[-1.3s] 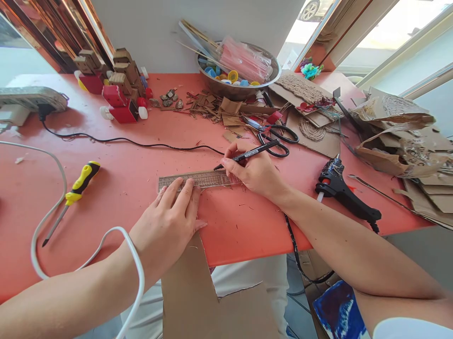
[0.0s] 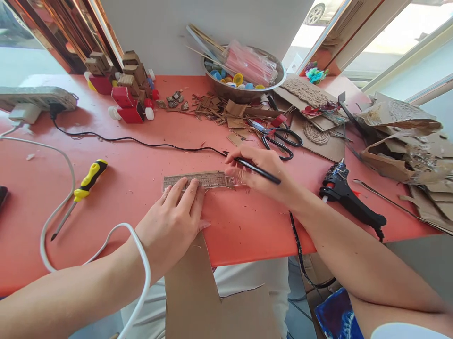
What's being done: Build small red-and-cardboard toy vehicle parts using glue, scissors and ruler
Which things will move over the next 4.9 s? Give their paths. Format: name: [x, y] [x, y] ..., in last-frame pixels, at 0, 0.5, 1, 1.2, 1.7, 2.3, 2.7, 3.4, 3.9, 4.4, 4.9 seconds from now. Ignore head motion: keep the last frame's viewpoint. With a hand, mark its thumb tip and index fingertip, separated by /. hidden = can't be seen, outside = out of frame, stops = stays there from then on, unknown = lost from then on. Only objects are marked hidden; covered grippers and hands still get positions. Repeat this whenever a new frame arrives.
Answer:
clear plastic ruler: [210, 180] [214, 181] [227, 176] [225, 175] [220, 177] [227, 186] [219, 189] [216, 194] stops
black marker pen: [253, 169] [250, 181] [254, 179] [249, 179] [252, 182] [257, 190] [249, 190] [245, 198] stops
large notched cardboard piece: [188, 264] [182, 262] [150, 242] [142, 236] [131, 218] [113, 214] [106, 230] [107, 236] stops
left hand: [202, 213]/[203, 188] [212, 230]/[200, 225] [180, 198]/[187, 178] [178, 193]/[176, 163] [182, 190]/[189, 166] [150, 212]/[174, 182] [155, 238]/[167, 201] [158, 247]/[172, 209] [177, 239]/[181, 202] [176, 240]/[183, 204] [178, 236]/[183, 202]
right hand: [218, 169]/[226, 169] [230, 187]/[229, 177] [236, 180]/[240, 171] [229, 183]/[235, 173] [245, 189]/[241, 175] [252, 193]/[244, 183] [243, 192]/[231, 190] [231, 192]/[225, 199] stops

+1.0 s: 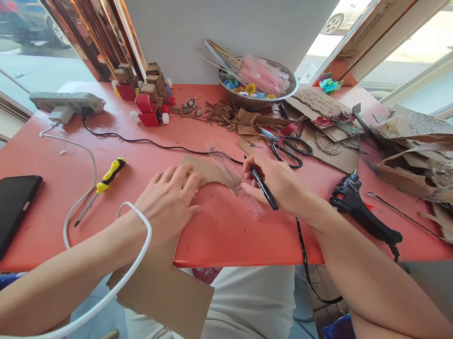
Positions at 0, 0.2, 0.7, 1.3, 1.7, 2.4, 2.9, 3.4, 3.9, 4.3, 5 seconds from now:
clear plastic ruler: [235, 180] [233, 179] [229, 180] [234, 190] [226, 192] [224, 197] stops
black marker pen: [262, 185] [257, 185] [260, 188] [264, 195] [256, 195] [252, 203] stops
large notched cardboard piece: [159, 237] [151, 232] [144, 213] [129, 207] [121, 222] [122, 227] stops
left hand: [189, 199]/[196, 180] [187, 194]/[186, 165] [191, 191]/[199, 168] [160, 209]/[184, 183] [163, 234]/[176, 200] [166, 243]/[181, 208] [184, 237]/[190, 202] [182, 238]/[192, 204] [185, 235]/[192, 201] stops
right hand: [243, 185]/[248, 176] [236, 187]/[243, 178] [252, 194]/[249, 180] [259, 198]/[252, 188] [250, 197]/[238, 193] [238, 196]/[232, 202] stops

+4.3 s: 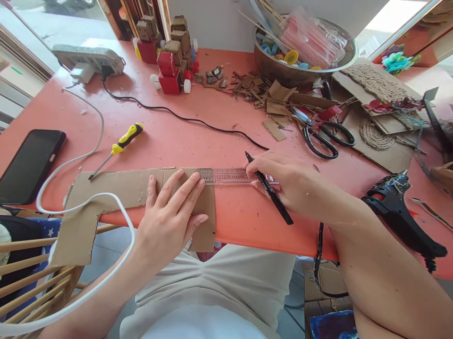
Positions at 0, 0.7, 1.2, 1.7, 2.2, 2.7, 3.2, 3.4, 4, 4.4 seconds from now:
clear plastic ruler: [239, 176] [240, 176] [242, 176] [244, 175] [245, 176] [245, 176] [244, 175] [243, 175] [229, 170] [191, 215]
black marker pen: [269, 187] [269, 188] [270, 184] [222, 136] [212, 139] [213, 140] [238, 140] [253, 184] [251, 174] [207, 203]
left hand: [195, 208]/[205, 180] [196, 207]/[205, 180] [195, 206]/[207, 179] [199, 204]/[208, 179] [200, 205]/[207, 179] [201, 205]/[208, 178] [198, 205]/[207, 180] [199, 205]/[204, 178] [183, 203]/[178, 163] [182, 207]/[185, 172]
right hand: [257, 177]/[247, 184] [259, 177]/[247, 184] [251, 178]/[246, 181] [176, 139]/[197, 167] [173, 141]/[200, 162] [174, 143]/[201, 161] [195, 142]/[209, 152] [241, 173]/[236, 176] [237, 181]/[234, 165] [185, 197]/[193, 182]

